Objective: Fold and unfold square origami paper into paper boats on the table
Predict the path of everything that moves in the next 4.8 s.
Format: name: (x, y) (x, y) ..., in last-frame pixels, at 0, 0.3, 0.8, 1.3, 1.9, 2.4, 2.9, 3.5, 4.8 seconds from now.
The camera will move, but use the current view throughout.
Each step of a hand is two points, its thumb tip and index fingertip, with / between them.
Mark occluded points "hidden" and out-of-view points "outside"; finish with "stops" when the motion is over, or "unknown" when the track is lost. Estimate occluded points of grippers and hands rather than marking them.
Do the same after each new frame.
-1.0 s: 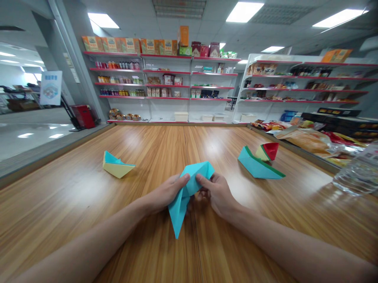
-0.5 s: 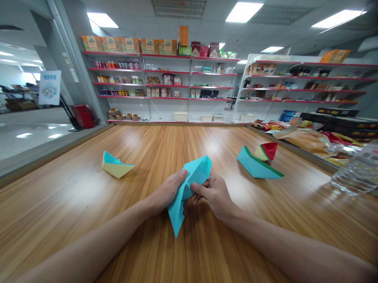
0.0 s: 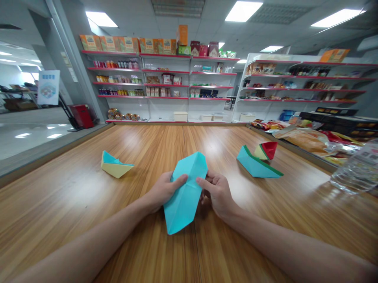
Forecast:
turquoise origami paper: (186, 193) (185, 191) (189, 191) (187, 186) (186, 193) (184, 190) (183, 198) (181, 190) (173, 182)
left hand: (189, 176)/(189, 183) (188, 175)/(187, 186) (190, 185)/(198, 177) (182, 185)/(192, 181) (188, 175)/(193, 186) (185, 173)/(195, 180) (187, 175)/(191, 186) (182, 170)/(183, 173) (164, 168)/(162, 169)
right hand: (198, 178)/(197, 181) (201, 182)/(193, 188) (188, 196)/(191, 168) (196, 184)/(197, 178) (192, 190)/(192, 186) (188, 196)/(190, 186) (194, 200)/(193, 200) (196, 189)/(192, 193) (200, 184)/(195, 190)

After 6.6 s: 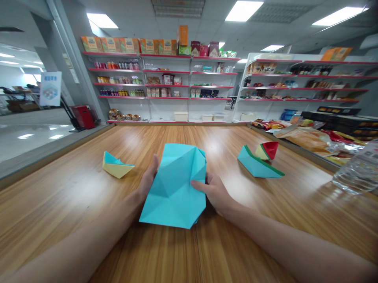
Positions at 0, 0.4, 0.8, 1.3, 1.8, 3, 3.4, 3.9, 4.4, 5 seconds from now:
turquoise origami paper: (177, 186) (180, 191) (183, 205) (179, 172) (185, 179) (185, 190) (182, 191) (184, 189) (181, 193) (178, 190)
right hand: (192, 183)/(189, 175) (198, 173)/(192, 182) (197, 173)/(197, 189) (206, 168)/(206, 179) (208, 171)/(210, 176) (191, 192)/(193, 172) (192, 221)/(187, 180) (192, 194)/(189, 176) (194, 195)/(203, 180) (194, 195)/(201, 186)

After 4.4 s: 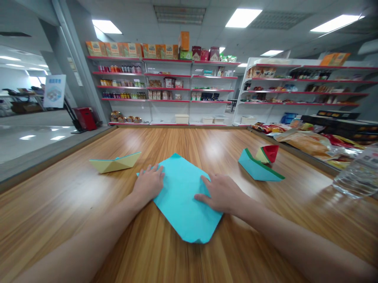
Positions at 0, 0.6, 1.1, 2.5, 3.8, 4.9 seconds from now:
turquoise origami paper: (182, 195) (179, 192) (184, 179) (183, 189) (186, 186) (182, 188)
left hand: (165, 175)/(164, 168) (158, 164)/(155, 164) (163, 166)/(160, 163) (159, 165)/(162, 159) (169, 173)/(171, 165) (157, 168)/(157, 166)
right hand: (195, 196)/(204, 183) (195, 197)/(202, 189) (203, 175)/(208, 162) (207, 175)/(202, 175) (204, 172)/(202, 170) (206, 177)/(203, 173)

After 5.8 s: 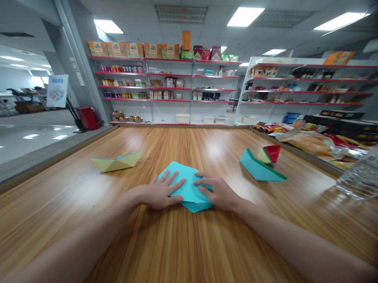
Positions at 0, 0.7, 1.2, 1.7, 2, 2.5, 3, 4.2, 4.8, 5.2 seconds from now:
turquoise origami paper: (185, 186) (184, 184) (185, 185) (183, 184) (188, 190) (184, 193) (183, 193) (176, 202) stops
right hand: (202, 187)/(194, 185) (199, 202)/(185, 197) (195, 220)/(179, 205) (193, 204)/(188, 189) (198, 192)/(193, 184) (204, 182)/(197, 183) (202, 188)/(190, 183) (199, 226)/(179, 210) (199, 209)/(185, 207) (201, 201)/(188, 198)

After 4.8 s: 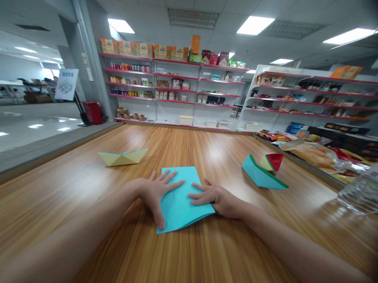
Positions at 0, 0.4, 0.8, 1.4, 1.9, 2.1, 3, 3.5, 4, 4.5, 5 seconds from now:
turquoise origami paper: (182, 198) (182, 199) (186, 182) (187, 181) (188, 176) (187, 177) (189, 184) (193, 186) (192, 180) stops
left hand: (157, 230)/(183, 180) (157, 228)/(183, 183) (169, 215)/(184, 191) (175, 197)/(187, 183) (179, 176)/(178, 180) (180, 178)/(176, 166) (190, 196)/(190, 179) (193, 203)/(190, 178) (189, 194)/(191, 180) (183, 175)/(183, 179) (183, 176)/(185, 180)
right hand: (201, 208)/(188, 205) (203, 201)/(191, 197) (202, 190)/(195, 185) (201, 203)/(191, 189) (202, 182)/(201, 187) (201, 182)/(200, 172) (193, 198)/(189, 178) (209, 180)/(204, 171) (207, 181)/(202, 176) (206, 181)/(202, 176) (208, 178)/(200, 178)

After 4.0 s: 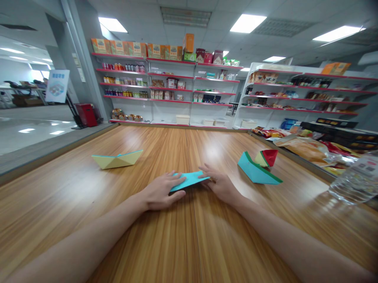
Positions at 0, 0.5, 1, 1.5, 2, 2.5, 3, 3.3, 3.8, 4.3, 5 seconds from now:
turquoise origami paper: (188, 180) (189, 180) (190, 181) (187, 187) (187, 186) (186, 203) (187, 203) (192, 203) (202, 185) (199, 187) (193, 185)
left hand: (185, 193)/(187, 180) (178, 175)/(178, 179) (178, 176)/(181, 180) (179, 178)/(181, 177) (178, 176)/(180, 175) (185, 194)/(189, 196) (183, 171)/(171, 186) (184, 171)/(178, 188) (197, 193)/(188, 214) (195, 194)/(190, 211) (191, 191)/(196, 190)
right hand: (203, 180)/(198, 175) (202, 180)/(198, 175) (203, 177)/(196, 177) (202, 180)/(198, 185) (202, 180)/(197, 185) (200, 180)/(197, 184) (192, 191)/(186, 186) (195, 186)/(189, 187) (205, 172)/(202, 178) (203, 174)/(207, 187) (202, 175)/(202, 161)

